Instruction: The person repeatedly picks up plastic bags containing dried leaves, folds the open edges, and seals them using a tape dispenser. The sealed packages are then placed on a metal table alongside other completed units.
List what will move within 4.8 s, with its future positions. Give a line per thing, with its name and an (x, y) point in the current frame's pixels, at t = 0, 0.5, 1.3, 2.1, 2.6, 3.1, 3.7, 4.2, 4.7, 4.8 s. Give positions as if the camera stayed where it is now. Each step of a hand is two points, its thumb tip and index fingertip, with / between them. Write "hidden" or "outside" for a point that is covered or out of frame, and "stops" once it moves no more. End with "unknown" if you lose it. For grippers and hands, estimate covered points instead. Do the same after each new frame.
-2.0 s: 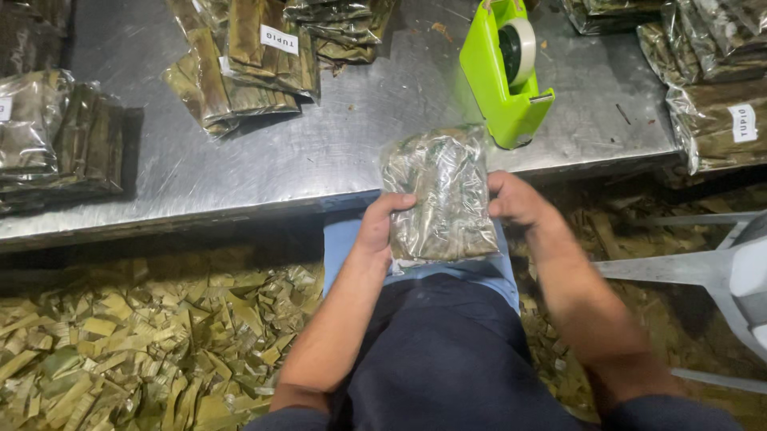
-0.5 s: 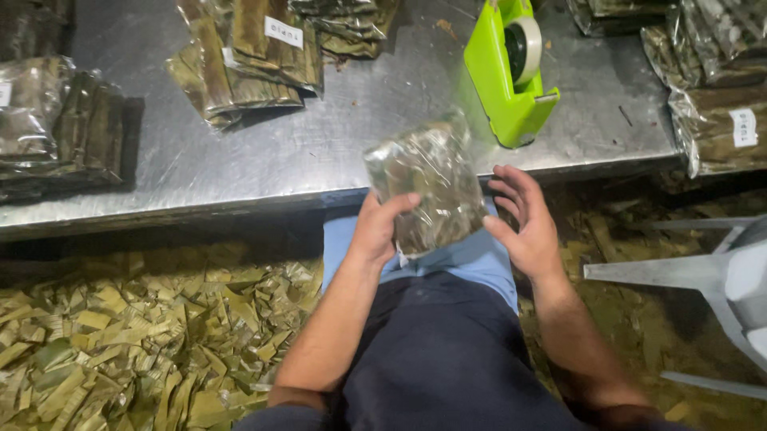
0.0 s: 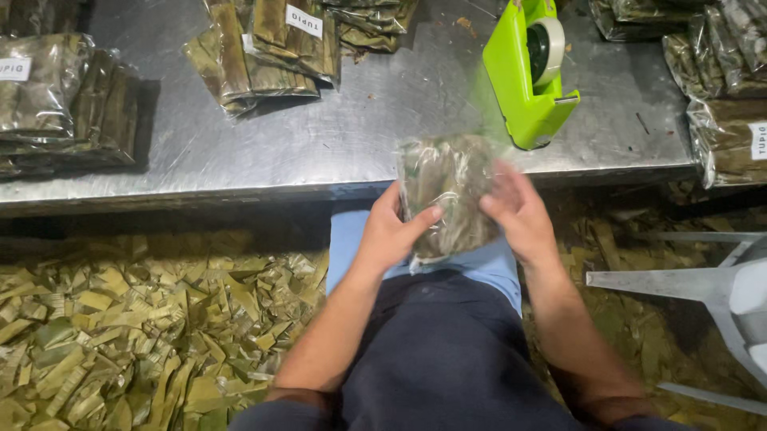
plastic bag of leaf-wrapped tupig: (448, 195) (450, 220) (411, 223) outside outside outside hidden hidden hidden hidden
plastic bag of leaf-wrapped tupig: (733, 141) (733, 141) (733, 141) (733, 141) (756, 155) (759, 168) (530, 234) (463, 235) (455, 219) (493, 210)
left hand: (444, 213)/(435, 175) (413, 217)/(411, 192) (397, 236)/(400, 223) outside (302, 71)/(317, 61) (373, 150)/(382, 129) (531, 243)/(543, 165) (485, 251)/(475, 193) (483, 173)/(488, 190) (509, 158)/(519, 180)
right hand: (488, 207)/(498, 167) (494, 196)/(461, 191) (433, 214)/(429, 191) (482, 236)/(465, 221) (726, 205)/outside outside (542, 211)/(541, 174) (485, 215)/(478, 193) (494, 235)/(497, 200) (523, 213)/(529, 177)

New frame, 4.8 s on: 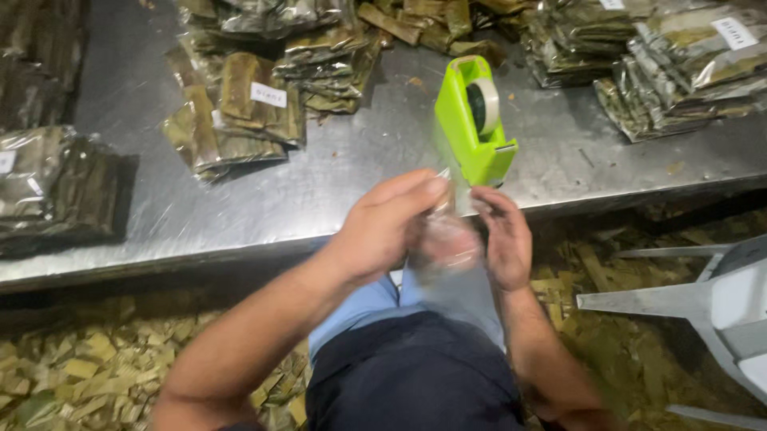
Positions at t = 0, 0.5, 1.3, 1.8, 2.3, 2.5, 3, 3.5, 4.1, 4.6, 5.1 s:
plastic bag of leaf-wrapped tupig: (443, 233) (420, 247) (365, 171) (371, 164) (379, 158) (376, 155) (373, 161) (404, 173) (418, 256) (392, 180) (401, 172)
left hand: (428, 186)/(441, 204) (411, 235)/(378, 176) (361, 236)/(380, 206) (346, 191)/(350, 195) (345, 137)/(342, 143) (342, 137)/(336, 143) (369, 154)/(352, 133) (380, 202)/(377, 185) (399, 244)/(406, 232) (382, 186)/(378, 178) (396, 179)/(389, 172)
right hand: (471, 234)/(474, 201) (446, 232)/(443, 206) (415, 215)/(390, 200) (411, 154)/(412, 176) (402, 119)/(409, 134) (396, 116)/(406, 128) (398, 121)/(417, 95) (428, 220)/(426, 194) (452, 244)/(443, 225) (507, 125)/(508, 136) (421, 215)/(432, 221)

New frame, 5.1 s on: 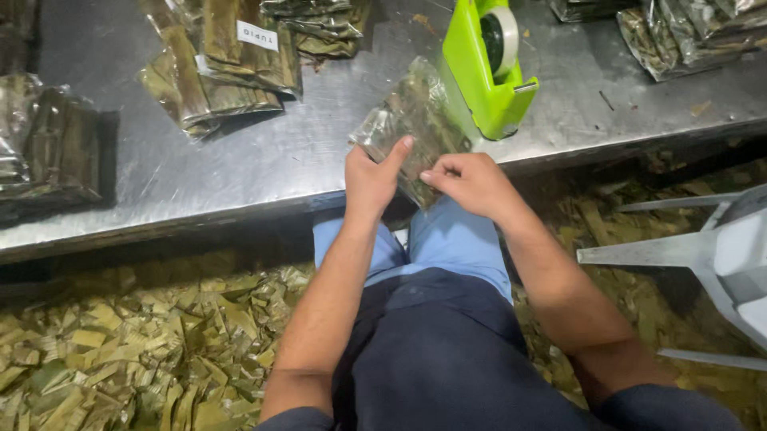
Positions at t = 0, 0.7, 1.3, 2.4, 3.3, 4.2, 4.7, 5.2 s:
plastic bag of leaf-wrapped tupig: (413, 132) (406, 144) (406, 147) (407, 153) (407, 166) (421, 189) (455, 190) (448, 207)
left hand: (407, 140)/(398, 132) (394, 147)/(387, 136) (392, 150)/(387, 142) (390, 158)/(390, 152) (387, 164)/(387, 151) (392, 174)/(396, 157) (409, 188)/(423, 168) (418, 212)/(417, 194)
right hand: (433, 180)/(444, 185) (526, 109)/(525, 120) (529, 81)/(531, 88) (538, 64)/(541, 81) (489, 150)/(509, 156) (472, 180)/(483, 179) (499, 175)/(461, 161) (533, 73)/(532, 81)

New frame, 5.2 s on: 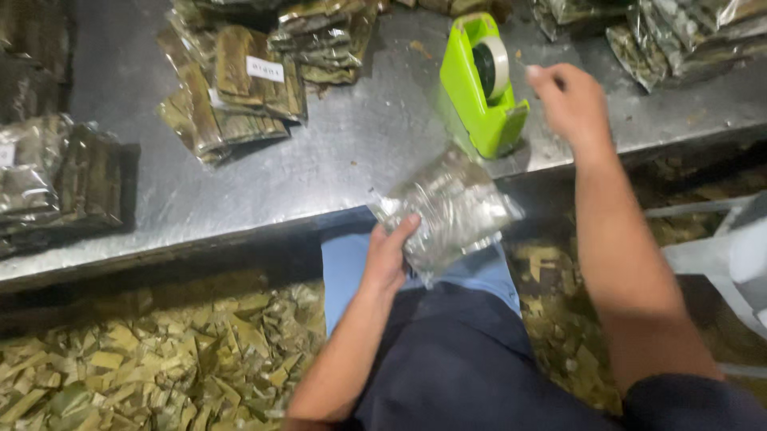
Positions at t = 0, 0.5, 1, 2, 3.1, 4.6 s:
plastic bag of leaf-wrapped tupig: (447, 213) (412, 163) (431, 184) (427, 208) (417, 200) (382, 156)
left hand: (417, 219)/(417, 202) (393, 186)/(388, 167) (392, 194)/(397, 174) (398, 205)/(406, 195) (389, 201)/(396, 189) (404, 163)/(414, 175)
right hand: (524, 80)/(525, 88) (521, 167)/(520, 176) (469, 213)/(466, 202) (498, 174)/(501, 180) (515, 135)/(518, 146) (430, 167)/(435, 179)

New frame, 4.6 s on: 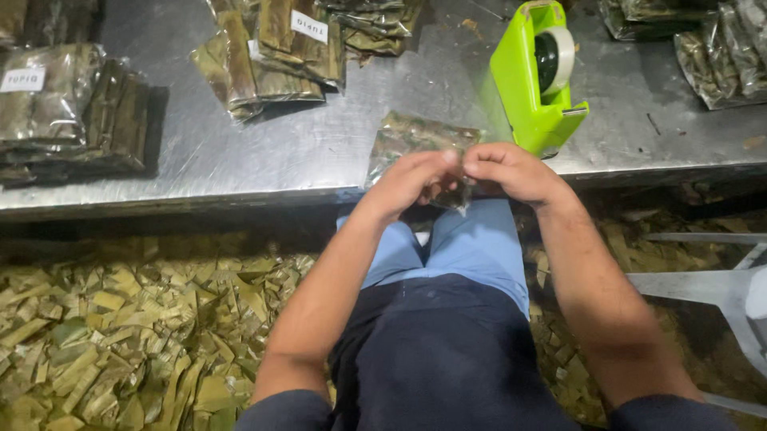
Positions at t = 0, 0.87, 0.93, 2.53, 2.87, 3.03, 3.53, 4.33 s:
plastic bag of leaf-wrapped tupig: hidden hidden hidden outside (483, 72) (434, 121) (419, 118) (425, 119)
left hand: (444, 160)/(451, 173) (413, 149)/(372, 116) (410, 152)/(371, 120) (659, 1)/outside (465, 82)/(451, 42) (426, 121)/(412, 92) (403, 120)/(384, 68) (400, 158)/(399, 130)
right hand: (471, 169)/(473, 182) (466, 169)/(484, 171) (457, 174)/(471, 168) unknown

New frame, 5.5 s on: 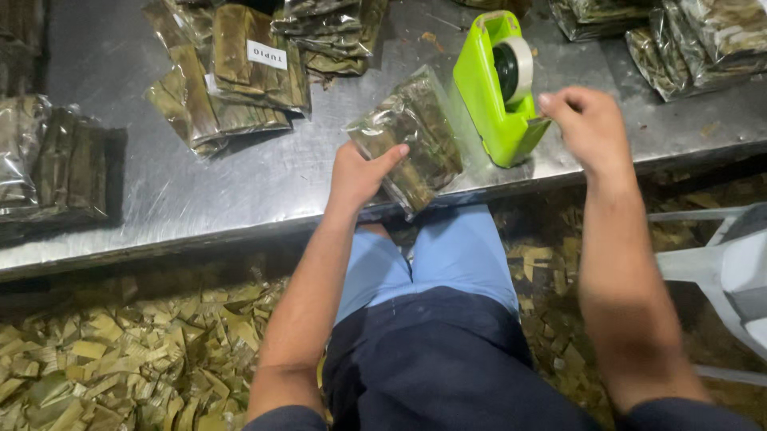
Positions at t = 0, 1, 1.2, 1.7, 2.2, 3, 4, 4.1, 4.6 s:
plastic bag of leaf-wrapped tupig: (407, 141) (410, 144) (408, 145) (416, 143) (409, 151) (411, 152) (420, 188) (432, 190) (446, 171)
left hand: (404, 152)/(393, 143) (406, 151)/(395, 140) (404, 155)/(394, 143) (411, 155)/(399, 142) (405, 160)/(392, 147) (401, 165)/(392, 154) (392, 180)/(404, 160) (398, 185)/(413, 164) (399, 218)/(415, 189)
right hand: (548, 111)/(547, 123) (548, 94)/(542, 108) (537, 141)/(538, 146) (450, 184)/(476, 192) (543, 125)/(545, 136) (547, 106)/(547, 118) (470, 192)/(468, 183) (484, 191)/(457, 177) (510, 188)/(475, 170)

